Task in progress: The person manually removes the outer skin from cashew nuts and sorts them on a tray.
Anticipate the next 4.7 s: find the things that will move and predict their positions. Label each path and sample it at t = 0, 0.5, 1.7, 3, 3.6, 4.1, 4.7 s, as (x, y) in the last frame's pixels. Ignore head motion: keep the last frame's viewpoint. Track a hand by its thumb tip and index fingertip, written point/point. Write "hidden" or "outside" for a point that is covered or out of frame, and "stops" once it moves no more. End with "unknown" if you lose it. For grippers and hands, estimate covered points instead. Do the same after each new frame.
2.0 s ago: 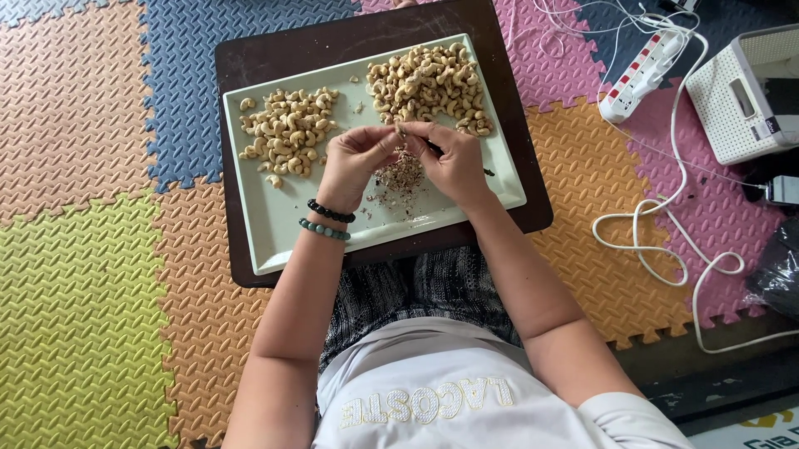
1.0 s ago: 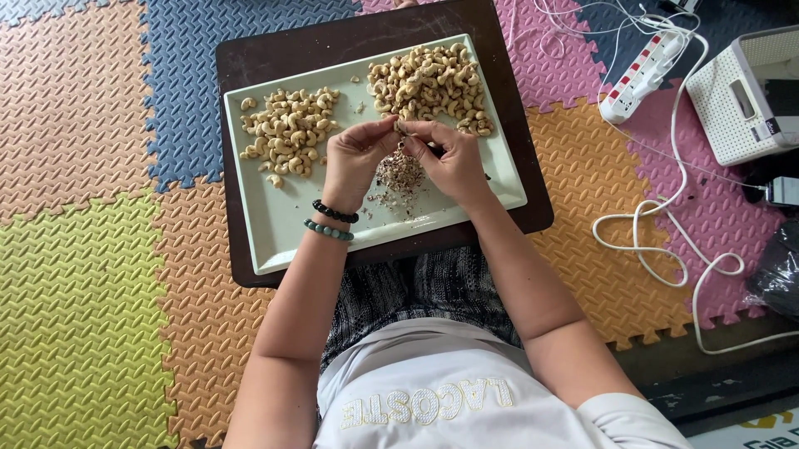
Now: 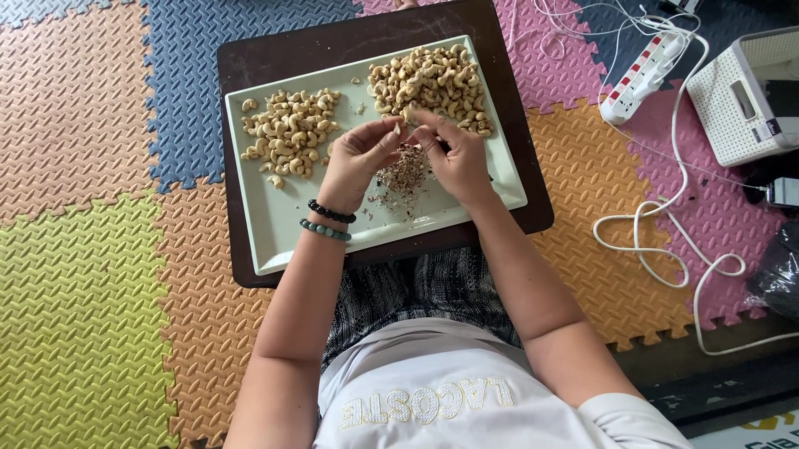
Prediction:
small black-handled knife: (447, 148) (443, 153) (441, 155) (446, 150) (440, 158) (441, 156) (445, 165)

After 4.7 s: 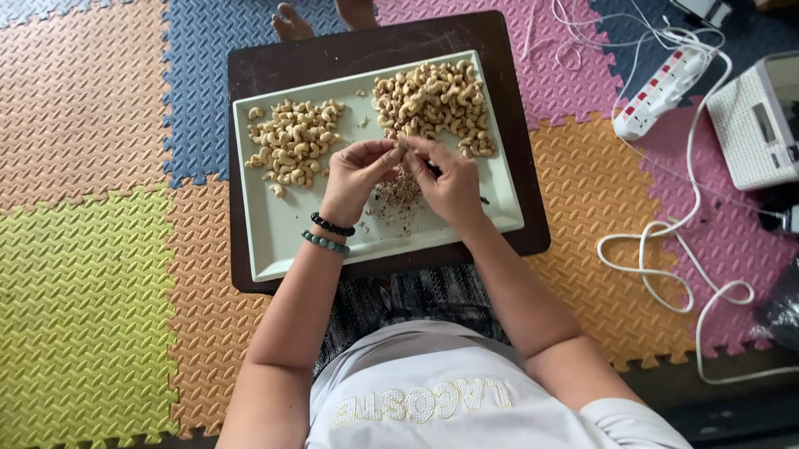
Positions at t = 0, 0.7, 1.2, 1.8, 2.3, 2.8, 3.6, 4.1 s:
small black-handled knife: (441, 175) (452, 167) (446, 159) (445, 162) (471, 154) (503, 130) (444, 149) (443, 152)
left hand: (399, 151)/(394, 145) (400, 146)/(400, 133) (391, 141)/(392, 133) (389, 141)/(394, 142) (377, 131)/(380, 131) (349, 116)/(349, 110) (384, 136)/(383, 117) (394, 135)/(385, 117)
right hand: (410, 154)/(405, 143) (428, 147)/(424, 132) (409, 148)/(407, 133) (412, 146)/(406, 135) (441, 133)/(428, 115) (468, 118)/(454, 79) (412, 129)/(402, 112) (409, 135)/(403, 120)

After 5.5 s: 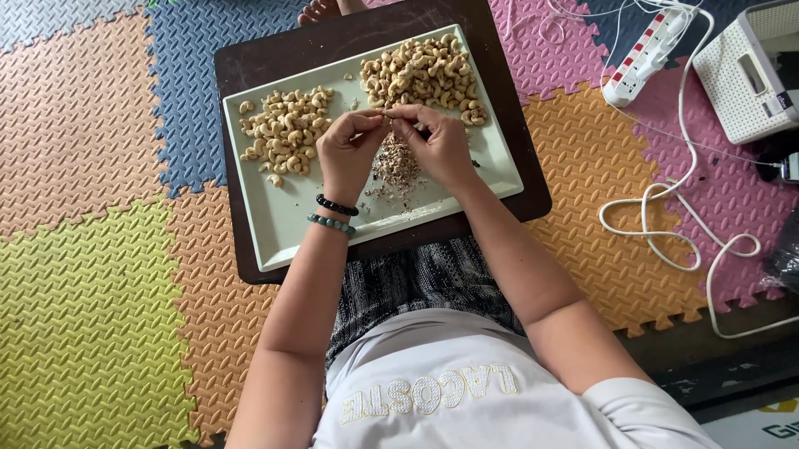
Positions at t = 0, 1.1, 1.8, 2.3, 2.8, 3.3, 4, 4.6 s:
left hand: (387, 123)/(378, 122) (389, 129)/(376, 126) (391, 131)/(377, 127) (390, 134)/(379, 127) (391, 135)/(370, 112) (389, 131)/(366, 108) (374, 123)/(375, 115) (383, 126)/(378, 112)

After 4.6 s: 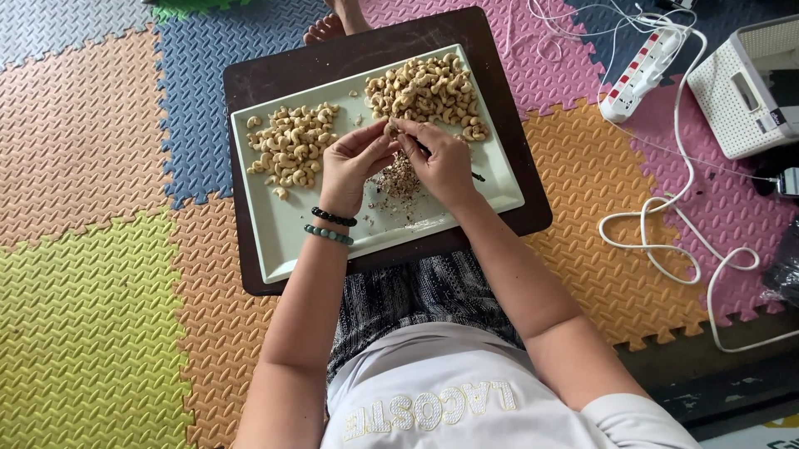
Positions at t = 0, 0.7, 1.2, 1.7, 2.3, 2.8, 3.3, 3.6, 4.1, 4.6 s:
small black-handled knife: (434, 156) (434, 154) (436, 155) (495, 140) (436, 151) (453, 148) (429, 155) stops
cashew nut: hidden hidden hidden hidden (401, 130) (345, 121) hidden hidden hidden hidden
left hand: (386, 139)/(382, 125) (382, 137)/(383, 125) (388, 143)/(389, 132) (329, 125)/(298, 99) (394, 146)/(388, 119) (341, 121)/(332, 107) (376, 133)/(377, 113) (387, 145)/(385, 119) (379, 138)/(385, 129) (379, 136)/(382, 121)
right hand: (401, 137)/(397, 124) (402, 133)/(397, 124) (403, 136)/(399, 128) (467, 125)/(477, 91) (398, 137)/(402, 102) (421, 123)/(420, 98) (392, 144)/(389, 128) (395, 142)/(392, 125) (399, 141)/(394, 122) (397, 144)/(394, 136)

